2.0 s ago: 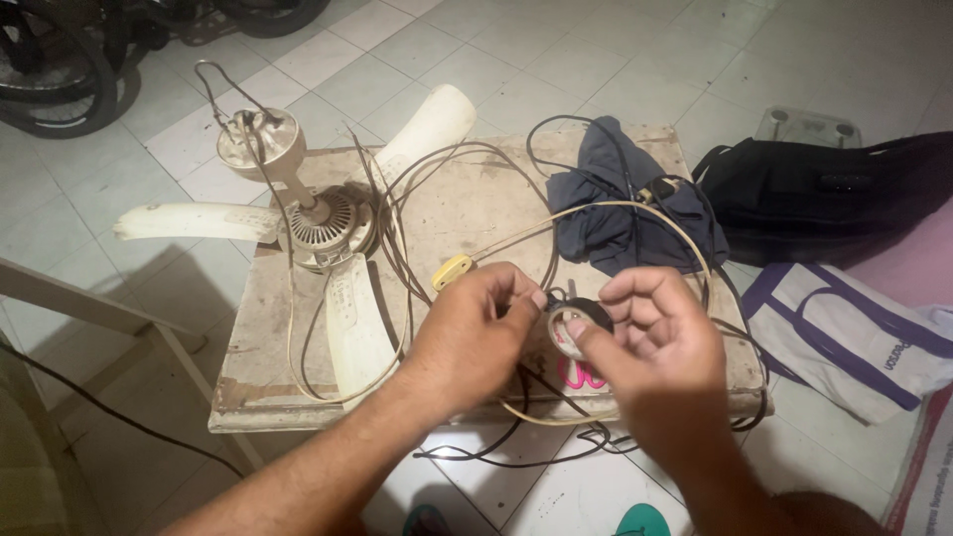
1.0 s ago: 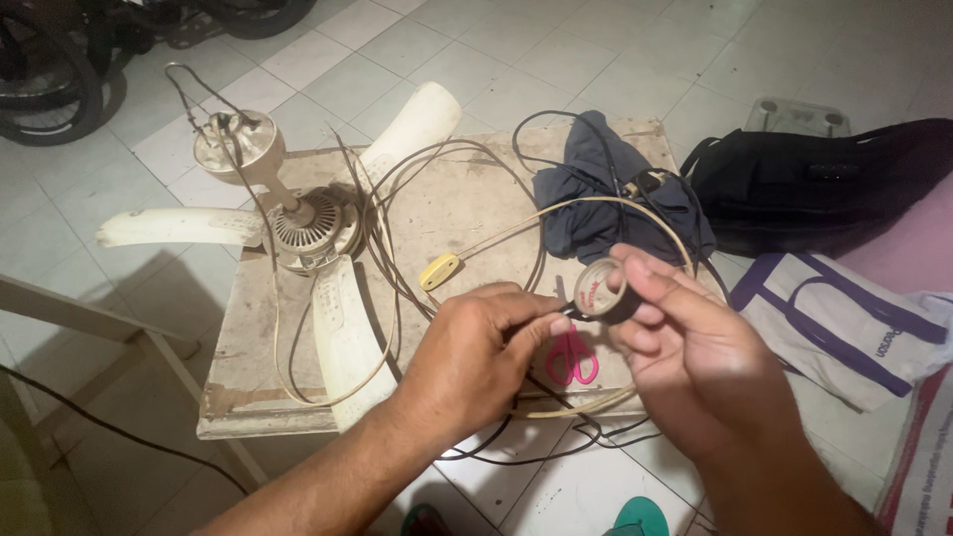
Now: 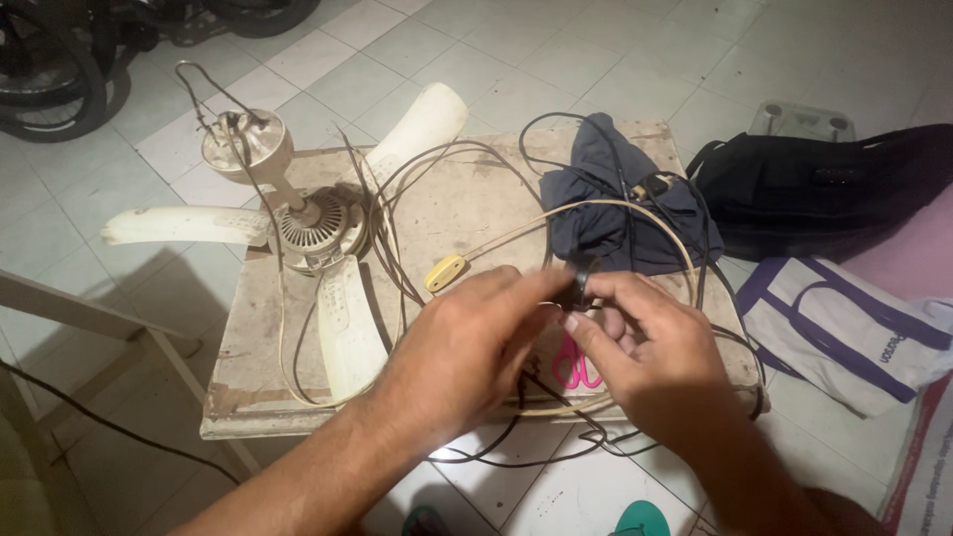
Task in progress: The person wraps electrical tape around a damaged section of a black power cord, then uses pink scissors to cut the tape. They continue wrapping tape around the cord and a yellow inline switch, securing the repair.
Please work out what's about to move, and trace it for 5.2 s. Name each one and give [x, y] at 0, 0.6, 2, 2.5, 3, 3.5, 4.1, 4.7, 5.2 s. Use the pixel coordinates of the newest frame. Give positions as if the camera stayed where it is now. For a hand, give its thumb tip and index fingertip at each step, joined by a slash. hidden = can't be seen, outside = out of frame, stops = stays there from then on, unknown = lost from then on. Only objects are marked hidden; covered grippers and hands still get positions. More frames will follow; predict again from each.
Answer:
black electrical tape roll: [576, 284] [584, 262] [567, 319] [557, 312] [567, 325] [591, 280] [590, 281] [568, 303] [555, 269]
black power cord: [566, 305] [571, 299] [565, 307] [540, 288] [536, 307] [567, 315] [571, 315] [559, 301] [555, 291]
left hand: [543, 323]/[562, 270] [555, 315]/[555, 295] [548, 322]/[548, 310] [532, 294]/[527, 299] [531, 315]/[539, 315] [559, 326]/[554, 331] [571, 326]/[563, 339] [553, 306]/[562, 317] [540, 296]/[532, 302]
right hand: [575, 326]/[579, 298] [593, 316]/[585, 284] [593, 328]/[584, 307] [551, 338]/[570, 297] [573, 317]/[579, 297] [634, 307]/[615, 250] [593, 307]/[598, 256] [566, 337]/[560, 276] [580, 309]/[578, 285]

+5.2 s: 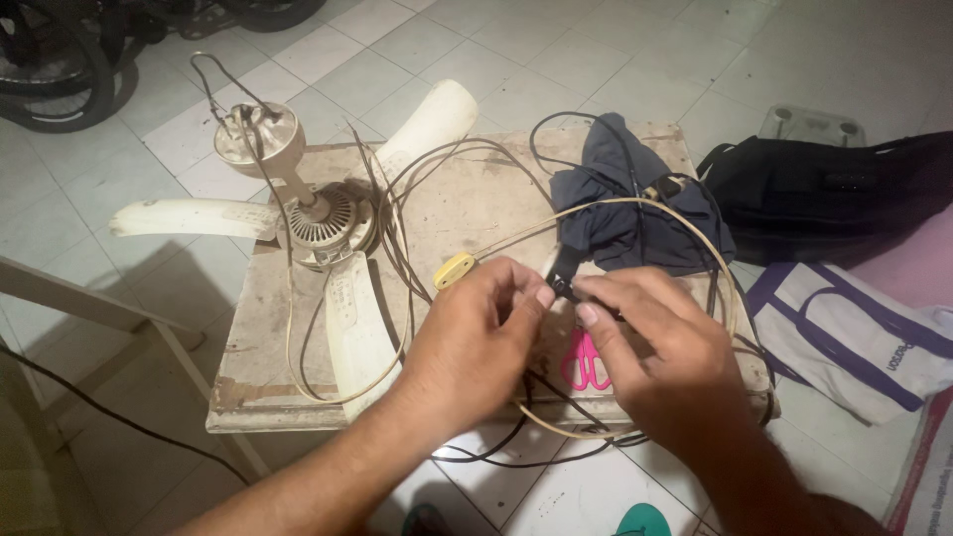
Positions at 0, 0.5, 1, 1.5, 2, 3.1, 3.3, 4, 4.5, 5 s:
black electrical tape roll: [563, 270] [570, 294] [565, 323] [575, 337] [584, 324] [590, 320] [593, 323] [572, 321] [591, 282] [587, 258]
black power cord: [563, 292] [570, 302] [564, 302] [564, 306] [554, 302] [566, 298] [558, 307] [543, 305] [573, 319] [567, 296]
left hand: [547, 296]/[538, 302] [551, 322]/[564, 287] [554, 316]/[554, 303] [551, 312]/[545, 317] [546, 312]/[551, 317] [562, 301]/[562, 304] [543, 313]/[552, 307] [543, 290]/[546, 314] [568, 319]/[558, 341] [551, 291]/[554, 329]
right hand: [588, 311]/[586, 286] [592, 320]/[587, 305] [591, 319]/[587, 310] [590, 312]/[592, 292] [579, 335]/[586, 339] [603, 318]/[588, 324] [615, 329]/[595, 331] [586, 357]/[574, 340] [650, 320]/[585, 275] [615, 306]/[632, 266]

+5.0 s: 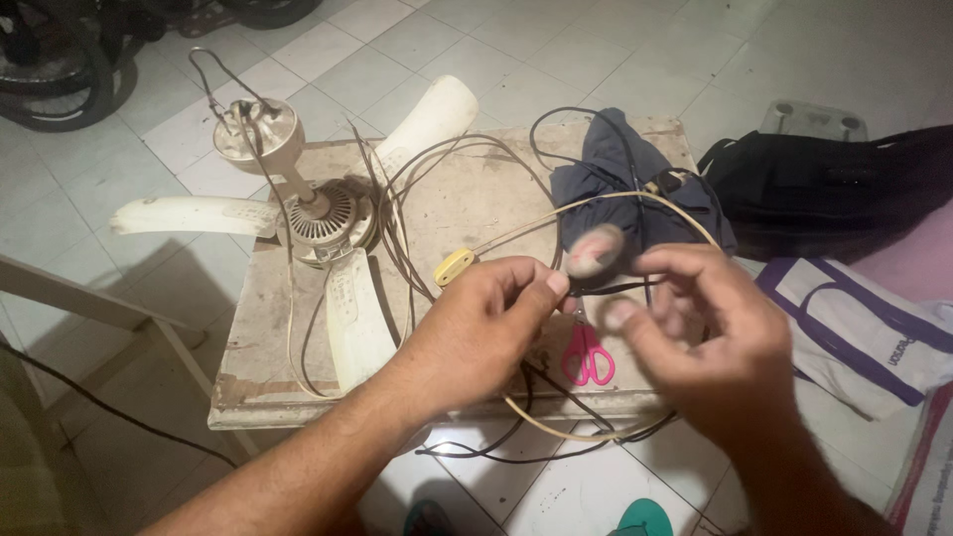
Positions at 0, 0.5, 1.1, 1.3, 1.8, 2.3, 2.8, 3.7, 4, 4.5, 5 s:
black electrical tape roll: [594, 255] [578, 256] [578, 269] [577, 281] [573, 314] [566, 291] [582, 292] [607, 241] [578, 244] [608, 236] [605, 275]
black power cord: [573, 292] [561, 287] [572, 269] [554, 258] [566, 278] [562, 269] [562, 279] [575, 286] [572, 279] stops
left hand: [557, 287]/[560, 325] [561, 283]/[558, 311] [562, 263]/[550, 275] [551, 249]/[555, 273] [556, 265]/[549, 290] [554, 266]/[558, 250] [547, 289]/[560, 267] [567, 293]/[571, 292] [567, 293]/[565, 288] [554, 266]/[586, 277] [534, 251]/[566, 289]
right hand: [622, 302]/[639, 263] [580, 296]/[580, 265] [582, 250]/[600, 255] [577, 271]/[564, 238] [585, 329]/[589, 222] [613, 310]/[652, 275] [574, 316]/[574, 307] [659, 300]/[624, 232] [579, 333]/[650, 198] [619, 287]/[654, 222] [649, 273]/[673, 227]

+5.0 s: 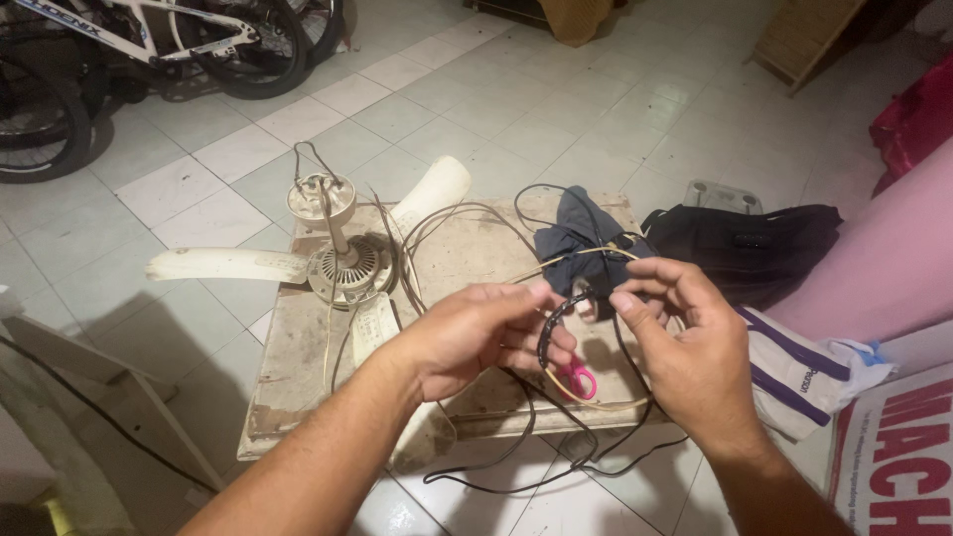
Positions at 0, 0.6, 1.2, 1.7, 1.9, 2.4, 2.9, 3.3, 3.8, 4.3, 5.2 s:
black electrical tape roll: [590, 302] [587, 313] [581, 331] [612, 324] [596, 302] [566, 291] [545, 291] [559, 339] [550, 328] [512, 298] [512, 311]
pink scissors: [576, 374] [576, 374] [576, 374] [576, 374] [576, 374] [576, 374] [576, 374] [576, 374] [576, 374] [576, 374] [609, 382]
black power cord: [564, 305] [569, 302] [566, 308] [573, 332] [575, 331] [550, 319] [568, 303] [559, 310] [544, 302] [491, 274] [492, 280]
left hand: [543, 285]/[563, 313] [573, 318]/[571, 300] [563, 320]/[562, 314] [571, 340]/[577, 331] [572, 342]/[572, 341] [555, 329]/[548, 292] [534, 327]/[553, 293] [549, 311]/[543, 308] [540, 300]/[544, 308] [501, 274]/[500, 280] [503, 273]/[509, 286]
right hand: [620, 300]/[632, 269] [610, 309]/[616, 287] [571, 349]/[597, 310] [618, 301]/[618, 292] [633, 280]/[611, 280] [569, 337]/[576, 261] [586, 317]/[587, 302] [574, 331]/[579, 314] [563, 335]/[566, 309] [603, 392]/[609, 399] [617, 397]/[629, 391]

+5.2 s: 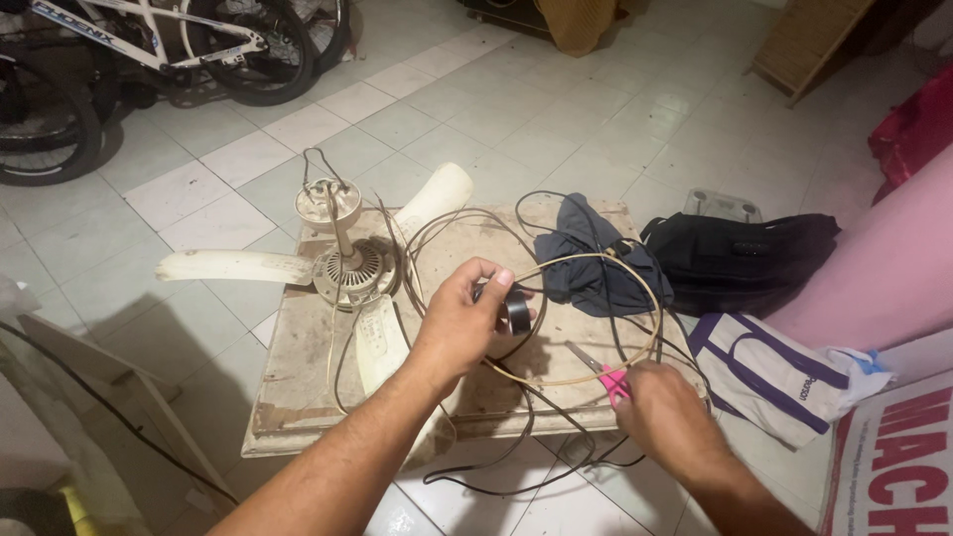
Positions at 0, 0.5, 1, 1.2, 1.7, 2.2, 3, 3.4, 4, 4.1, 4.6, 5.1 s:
black electrical tape roll: [515, 313] [539, 324] [570, 328] [574, 343] [560, 342] [559, 349] [567, 353] [548, 347] [520, 333] stops
pink scissors: [608, 377] [719, 324] [591, 277] [594, 282] [635, 331] [652, 352] [626, 347] [626, 350] [609, 380] [586, 358] [544, 337] [544, 337]
black power cord: [496, 283] [526, 291] [556, 308] [554, 309] [549, 303] [550, 304] [563, 313] [549, 306] [525, 287] [528, 292] stops
left hand: [507, 276]/[512, 289] [537, 284]/[543, 307] [564, 318]/[571, 302] [562, 322]/[569, 325] [552, 300]/[570, 313] [555, 302]/[565, 318] [563, 305]/[588, 308] [544, 294]/[565, 295] [529, 288]/[534, 285] [532, 296]/[535, 294] [531, 291]/[545, 292] [538, 292]/[552, 290]
right hand: [618, 399]/[630, 394] [750, 369]/[740, 360] [613, 303]/[602, 305] [621, 305]/[612, 305] [662, 361]/[664, 375] [699, 374]/[690, 382] [672, 363]/[673, 368] [673, 363]/[678, 375] [634, 389]/[658, 402] [599, 374]/[630, 387] [558, 341]/[551, 337] [552, 344]/[538, 338]

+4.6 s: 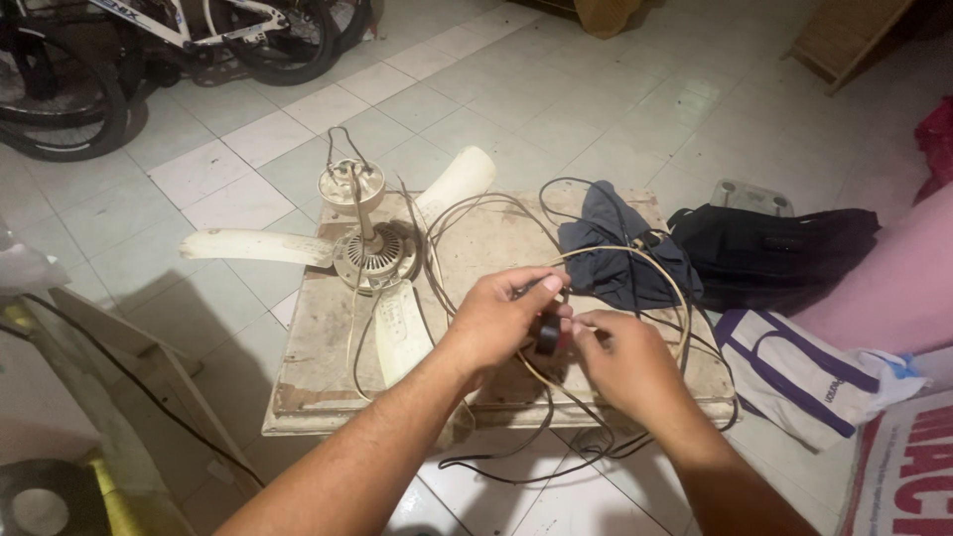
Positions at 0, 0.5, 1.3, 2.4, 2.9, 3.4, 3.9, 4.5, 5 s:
black electrical tape roll: [546, 335] [547, 330] [610, 345] stops
black power cord: [552, 286] [556, 283] [553, 286] [575, 297] [584, 295] [588, 321] [600, 311] [614, 305] [619, 296]
left hand: [555, 281]/[569, 282] [563, 282]/[577, 281] [554, 285]/[561, 288] [563, 287]/[571, 313] [578, 287]/[572, 306] [587, 326]/[573, 340] [592, 312]/[593, 316] [604, 304]/[615, 321] [604, 311]/[602, 328]
right hand: [579, 334]/[572, 329] [574, 336]/[559, 329] [598, 347]/[612, 317] [584, 317]/[588, 297] [602, 307]/[591, 296] [597, 333]/[598, 326] [613, 318]/[608, 315] [636, 316]/[633, 304] [663, 296]/[662, 297]

